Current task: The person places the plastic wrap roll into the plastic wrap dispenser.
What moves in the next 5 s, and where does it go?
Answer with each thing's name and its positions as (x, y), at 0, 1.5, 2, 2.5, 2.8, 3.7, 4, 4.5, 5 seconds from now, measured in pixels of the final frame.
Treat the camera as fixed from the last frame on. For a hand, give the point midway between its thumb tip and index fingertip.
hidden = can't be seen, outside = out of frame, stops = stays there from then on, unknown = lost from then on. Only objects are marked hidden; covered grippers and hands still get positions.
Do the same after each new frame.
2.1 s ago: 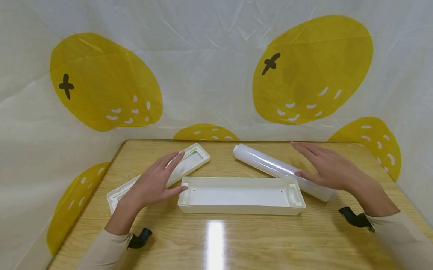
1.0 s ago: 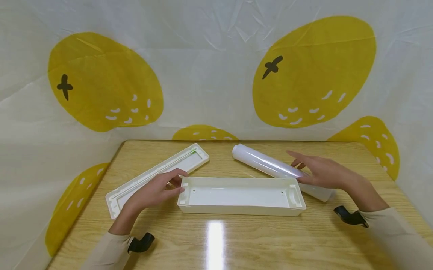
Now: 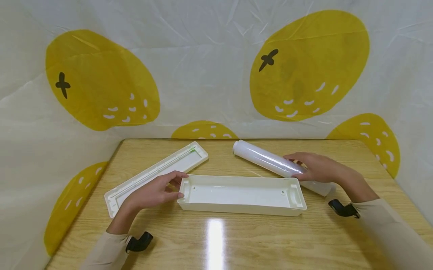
roll of plastic wrap: (281, 167) (280, 163) (280, 163) (280, 163) (281, 160) (278, 157) (276, 159) (271, 162) (265, 167)
right hand: (293, 169) (282, 164) (281, 163) (280, 163) (283, 161) (282, 159) (280, 161) (275, 164) (266, 168)

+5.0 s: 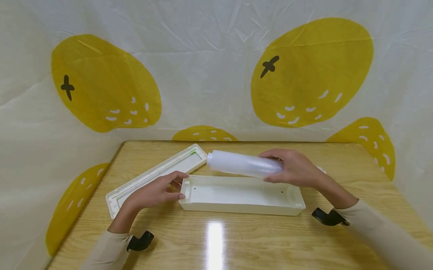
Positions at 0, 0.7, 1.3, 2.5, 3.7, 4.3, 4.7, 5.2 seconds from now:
roll of plastic wrap: (265, 168) (252, 175) (246, 180) (241, 188) (240, 191) (240, 188) stops
right hand: (266, 169) (255, 176) (247, 182) (242, 191) (241, 192) (253, 189) (266, 187) (274, 187)

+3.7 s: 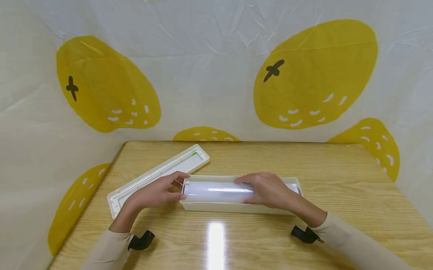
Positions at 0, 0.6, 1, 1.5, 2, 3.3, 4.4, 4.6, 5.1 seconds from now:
right hand: (243, 193) (254, 190) (267, 188) (275, 189) (285, 181) (301, 181) stops

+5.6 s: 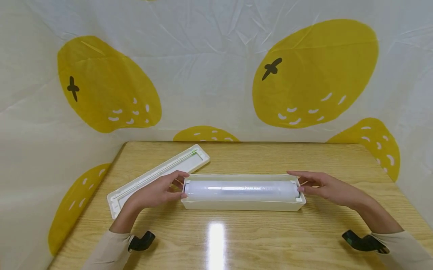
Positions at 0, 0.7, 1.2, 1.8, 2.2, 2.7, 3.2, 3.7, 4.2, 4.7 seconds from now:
white dispenser lid with green label: (160, 176) (160, 176) (160, 176) (162, 180) (163, 180) (163, 179) (164, 178) (167, 175) (171, 174) (179, 168)
left hand: (192, 186) (174, 168) (162, 167) (156, 173) (156, 175) (156, 176) (155, 172) (157, 169) (161, 167) (169, 161)

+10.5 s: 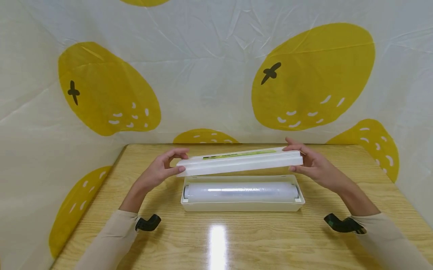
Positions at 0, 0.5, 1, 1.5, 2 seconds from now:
white dispenser lid with green label: (239, 160) (239, 162) (241, 168) (243, 176) (244, 185)
left hand: (191, 161) (193, 163) (195, 169) (197, 178) (198, 185)
right hand: (292, 162) (290, 162) (291, 167) (294, 176) (296, 185)

